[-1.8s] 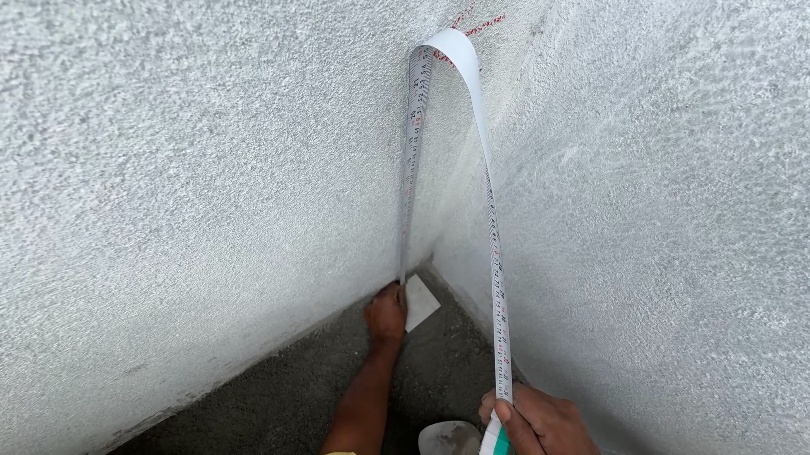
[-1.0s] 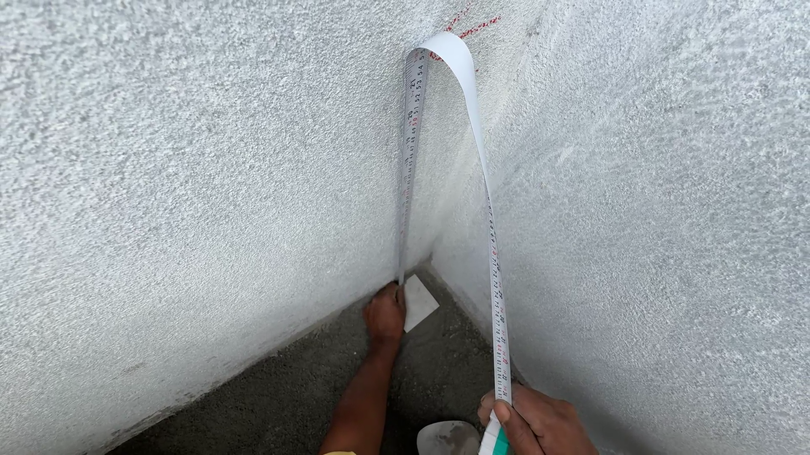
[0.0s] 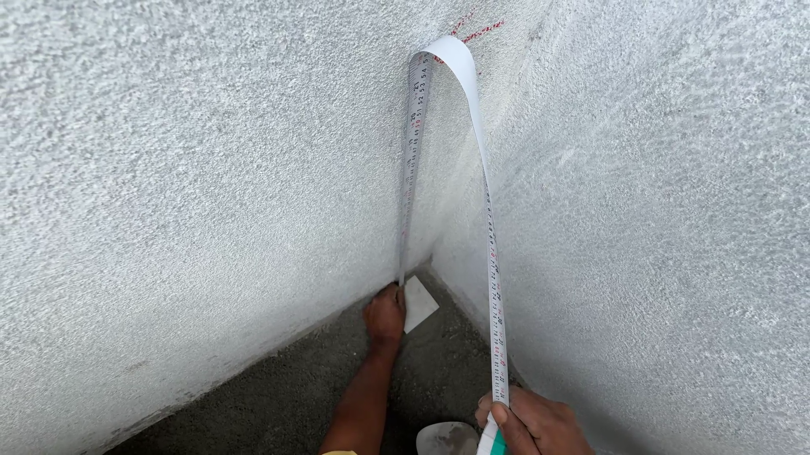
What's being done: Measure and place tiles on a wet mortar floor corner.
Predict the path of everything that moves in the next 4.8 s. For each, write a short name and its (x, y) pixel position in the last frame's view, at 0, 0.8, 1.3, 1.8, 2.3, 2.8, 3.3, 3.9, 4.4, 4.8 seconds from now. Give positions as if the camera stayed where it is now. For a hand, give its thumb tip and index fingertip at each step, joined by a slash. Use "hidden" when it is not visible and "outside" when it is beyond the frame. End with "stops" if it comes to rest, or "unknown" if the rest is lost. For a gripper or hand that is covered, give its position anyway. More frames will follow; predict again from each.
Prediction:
green tape measure: (492, 440) (494, 442) outside outside outside outside outside hidden hidden hidden
trowel with orange and grey handle: (448, 441) (448, 441) (448, 441) (448, 441) (448, 441) (475, 435) outside (493, 291) (465, 277) (466, 279)
left hand: (400, 289)/(397, 294) (400, 289)/(396, 294) (373, 297)/(369, 297) (387, 362)/(390, 360) outside (349, 411)/(366, 399) (379, 338)/(407, 324) (416, 317)/(427, 285) stops
right hand: (499, 401)/(485, 409) (500, 404)/(485, 414) outside outside outside outside outside (453, 280)/(455, 272) (449, 264)/(447, 252) (442, 267)/(440, 259)

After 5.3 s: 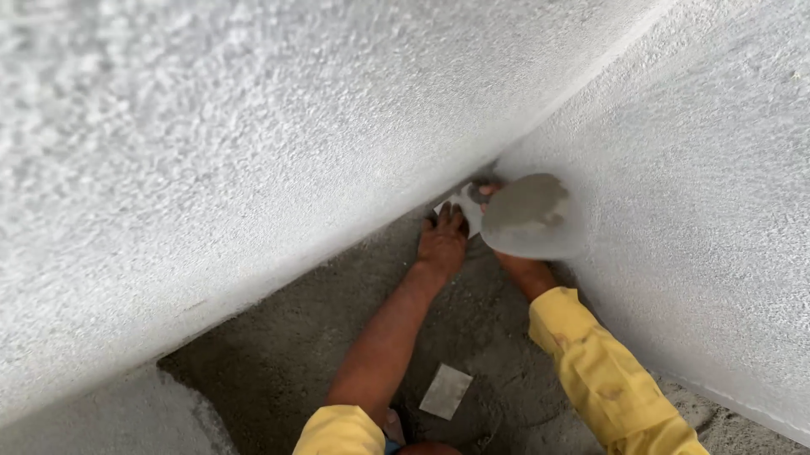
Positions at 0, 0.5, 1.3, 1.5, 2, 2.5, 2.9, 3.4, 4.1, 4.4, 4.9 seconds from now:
white square tile: (462, 210) (462, 210) (462, 210) (462, 210) (462, 210) (462, 210) (462, 210) (472, 216) (385, 349) stops
trowel with orange and grey handle: (516, 215) (539, 232) (500, 227) (516, 212) (530, 403) (537, 403) (535, 400) (524, 391) (520, 227) (508, 221) (516, 256)
left hand: (456, 246)/(462, 223) (454, 244)/(460, 222) (450, 247)/(454, 227) (447, 248)/(457, 226) (404, 314)/(417, 291) (443, 311)/(452, 290) (481, 250)/(468, 206) (482, 259)/(456, 212) (393, 383)/(369, 357) stops
right hand: (495, 197)/(501, 192) (489, 204)/(499, 198) (478, 193)/(481, 184) (488, 213)/(488, 204) (558, 454)/(554, 428) (555, 450)/(559, 428) (558, 443)/(560, 422) (548, 433)/(549, 411) (537, 280)/(535, 235) (530, 264)/(526, 232) (539, 305)/(531, 267)

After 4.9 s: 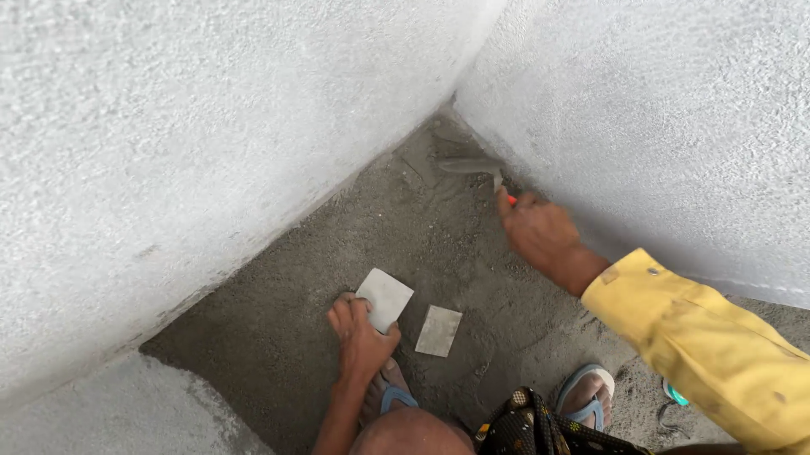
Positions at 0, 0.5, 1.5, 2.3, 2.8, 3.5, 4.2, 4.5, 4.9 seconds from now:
trowel with orange and grey handle: (486, 171) (480, 166) (471, 140) (494, 240) (489, 225) (498, 302) (447, 232) (433, 190) (448, 232)
left hand: (392, 327)/(366, 303) (389, 328)/(365, 302) (385, 328)/(362, 308) (387, 330)/(364, 310) (387, 329)/(367, 309) (387, 333)/(364, 312) (421, 404)/(418, 393) (422, 396)/(421, 388) (420, 395)/(420, 389)
right hand: (518, 218)/(503, 185) (505, 213)/(494, 184) (487, 187)/(485, 156) (509, 252)/(508, 259) (510, 262)/(511, 249) (516, 339)/(522, 321) (445, 264)/(441, 257) (424, 216)/(418, 217) (474, 261)/(468, 238)

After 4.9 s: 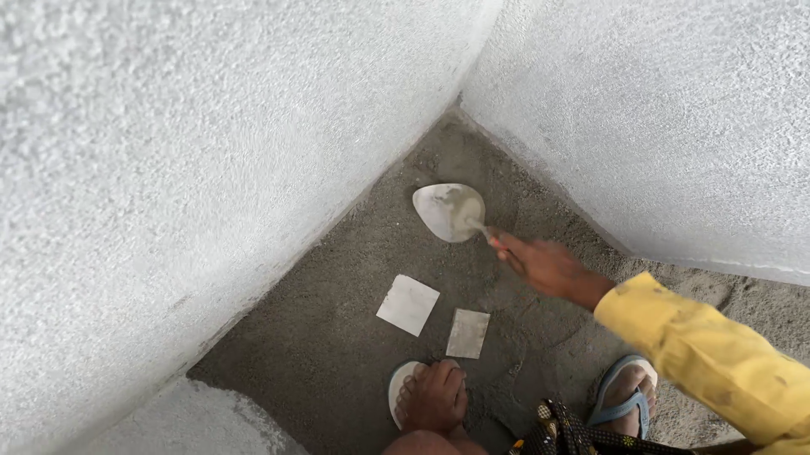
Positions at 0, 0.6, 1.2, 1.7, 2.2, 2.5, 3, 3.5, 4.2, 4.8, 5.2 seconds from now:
white square tile: (408, 305) (408, 305) (408, 305) (408, 305) (408, 305) (408, 305) (410, 301) (414, 302) (437, 298) (433, 158) (430, 161)
trowel with orange and grey handle: (466, 220) (478, 190) (438, 208) (430, 235) (469, 177) (467, 191) (552, 278) stops
left hand: (461, 384)/(460, 378) (461, 383)/(462, 378) (462, 382)/(462, 378) (462, 380)/(462, 376) (464, 379)/(463, 374) (462, 378)/(461, 372) (421, 318)/(397, 294) (432, 319)/(396, 290) (458, 315)/(418, 285) (466, 387)/(468, 384) (465, 394)/(465, 389)
right hand: (496, 245)/(487, 223) (491, 222)/(488, 203) (458, 234)/(452, 217) (459, 262)/(447, 238) (483, 209)/(480, 192) (482, 231)/(479, 208) (607, 323)/(594, 289) (624, 325)/(606, 296) (451, 352)/(443, 286) (429, 189)/(439, 150) (423, 186)/(429, 154)

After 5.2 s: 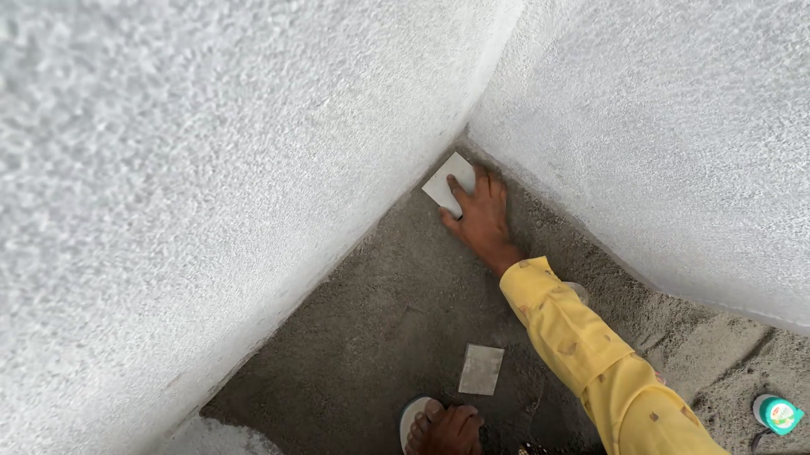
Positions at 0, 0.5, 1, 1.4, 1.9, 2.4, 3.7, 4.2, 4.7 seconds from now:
green tape measure: (778, 415) (778, 415) (778, 415) (778, 415) (778, 415) (778, 415) (682, 392) (714, 380) (775, 448)
left hand: (477, 427)/(477, 420) (481, 425)/(477, 424) (478, 423)/(474, 421) (475, 423)/(474, 419) (467, 429)/(465, 430) (476, 421)/(480, 408) (626, 399)/(624, 386) (423, 255)/(434, 248) (436, 238)/(436, 235)
right hand: (443, 211)/(451, 178) (445, 212)/(452, 180) (445, 212)/(453, 179) (446, 212)/(452, 181) (614, 405)/(595, 376) (710, 436)/(738, 406) (680, 418)/(666, 375) unknown

